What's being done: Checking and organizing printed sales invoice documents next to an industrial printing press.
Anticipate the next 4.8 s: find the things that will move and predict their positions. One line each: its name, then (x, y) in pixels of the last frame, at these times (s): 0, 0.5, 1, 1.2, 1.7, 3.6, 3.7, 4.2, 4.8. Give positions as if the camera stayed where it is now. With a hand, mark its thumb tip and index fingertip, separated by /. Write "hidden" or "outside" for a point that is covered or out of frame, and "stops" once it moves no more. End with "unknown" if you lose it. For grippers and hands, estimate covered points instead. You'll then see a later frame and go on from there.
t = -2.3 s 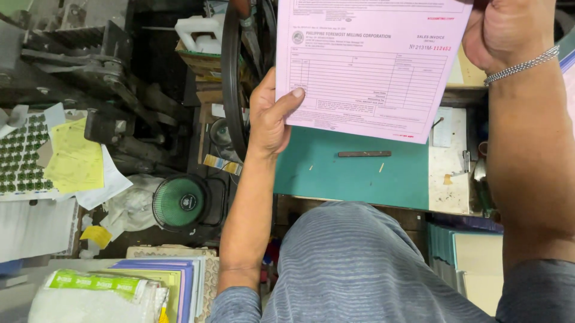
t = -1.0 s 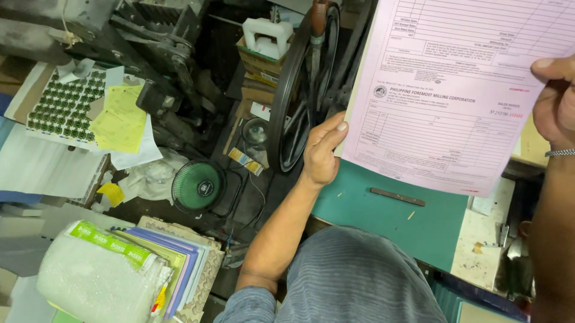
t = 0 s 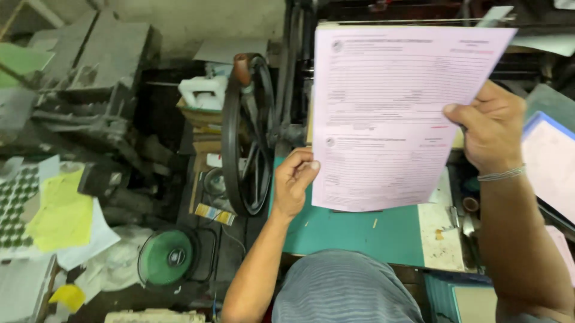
stack of pink sales invoice sheets: (395, 126) (390, 128) (389, 130) (390, 132) (388, 130) (380, 85) (377, 85) (380, 85) (385, 87)
left hand: (316, 164)/(319, 163) (318, 166)/(322, 165) (315, 166)/(320, 164) (314, 165)/(319, 164) (312, 164)/(316, 164) (330, 163)/(302, 125) (330, 163)/(302, 126) (332, 167)/(304, 126) (331, 173)/(306, 130)
right hand: (454, 106)/(446, 90) (453, 118)/(446, 92) stops

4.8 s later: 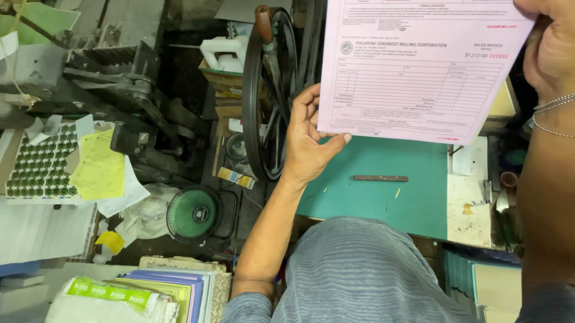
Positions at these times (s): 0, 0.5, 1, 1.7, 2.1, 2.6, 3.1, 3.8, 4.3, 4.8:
stack of pink sales invoice sheets: (424, 31) (422, 31) (420, 34) (428, 41) (416, 37) outside (415, 18) (397, 21) (386, 25) (368, 40)
left hand: (348, 135)/(322, 84) (347, 134)/(323, 84) (347, 135)/(322, 86) (348, 139)/(325, 90) (341, 137)/(317, 90) (332, 106)/(326, 68) (311, 79)/(298, 43) (293, 81)/(277, 43) (292, 80)/(278, 43) (283, 82)/(281, 52)
right hand: (530, 9)/(524, 14) (528, 5)/(533, 14) (516, 8)/(529, 15) (522, 8)/outside (525, 4)/outside (508, 30)/(520, 0) (441, 85)/(457, 54) (415, 97)/(428, 74) (402, 104)/(411, 86) (400, 103)/(400, 88)

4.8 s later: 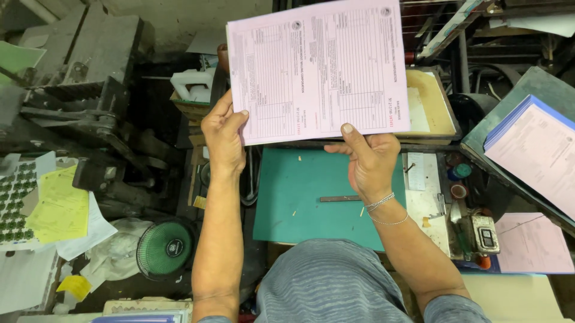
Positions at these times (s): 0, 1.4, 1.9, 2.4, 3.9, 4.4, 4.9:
stack of pink sales invoice sheets: (316, 74) (310, 91) (310, 92) (308, 66) (316, 85) (315, 136) (313, 138)
left hand: (245, 112)/(242, 85) (245, 113)/(247, 92) (248, 117)/(246, 95) (242, 118)/(230, 87) (256, 150)/(250, 131) (313, 196)/(314, 187) (316, 198)/(317, 188)
right hand: (348, 126)/(348, 114) (351, 117)/(348, 105) (352, 116)/(347, 105) (353, 120)/(346, 107) (365, 129)/(360, 114) (376, 123)/(366, 101) (373, 122)/(361, 100)

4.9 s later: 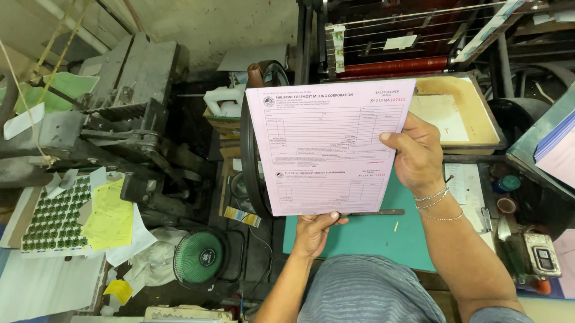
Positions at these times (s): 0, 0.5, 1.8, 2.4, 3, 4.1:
stack of pink sales invoice sheets: (329, 154) (329, 154) (339, 147) (339, 146) (337, 144) (332, 148)
right hand: (388, 137)/(374, 115) (387, 136)/(375, 115) (394, 124)/(381, 107) (394, 123)/(380, 105) (391, 123)/(377, 105) (386, 126)/(373, 109)

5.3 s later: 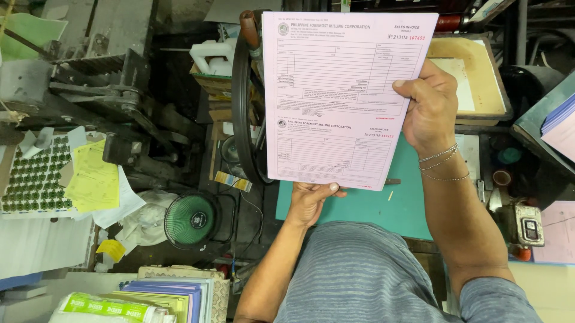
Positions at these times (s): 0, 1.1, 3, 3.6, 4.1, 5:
stack of pink sales invoice sheets: (341, 108) (340, 110) (337, 121) (336, 121) (333, 125) (321, 184)
left hand: (335, 185)/(336, 175) (336, 188)/(337, 178) (334, 189)/(337, 174) (334, 189)/(337, 175) (315, 185)/(315, 173) (293, 205)/(288, 199)
right hand: (403, 84)/(389, 64) (403, 87)/(388, 66) (399, 97)/(386, 75) (399, 97)/(386, 76) (383, 126)/(375, 114) (362, 102)/(364, 99)

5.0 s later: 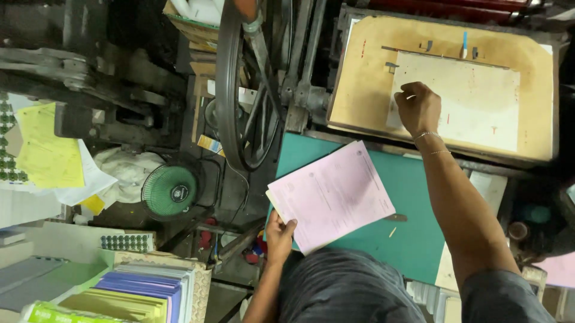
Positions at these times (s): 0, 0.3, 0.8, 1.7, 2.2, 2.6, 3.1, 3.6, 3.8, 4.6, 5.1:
stack of pink sales invoice sheets: (331, 196) (329, 198) (329, 201) (329, 199) (328, 200) (328, 199) (328, 200) (401, 116) (419, 123) (441, 150) (424, 140)
small pale matchstick: (411, 97) hidden hidden hidden hidden hidden (453, 244) (458, 244) stops
left hand: (296, 221)/(291, 212) (293, 220)/(288, 217) (293, 221)/(289, 215) (292, 221)/(288, 216) (293, 221)/(288, 214) (290, 220)/(286, 209) (293, 225)/(289, 213) (341, 196)/(316, 172) (348, 205)/(325, 181) (349, 233)/(325, 203) (350, 236)/(321, 206)
right hand: (400, 95)/(404, 91) (401, 78)/(403, 75) (400, 76)/(402, 76) (410, 70)/(410, 71) (414, 69)/(412, 72) (426, 108)/(420, 112) (454, 246)/(451, 246) (465, 247)/(464, 252) (467, 249)/(467, 246) (467, 249)/(467, 244) (466, 245)/(467, 240)

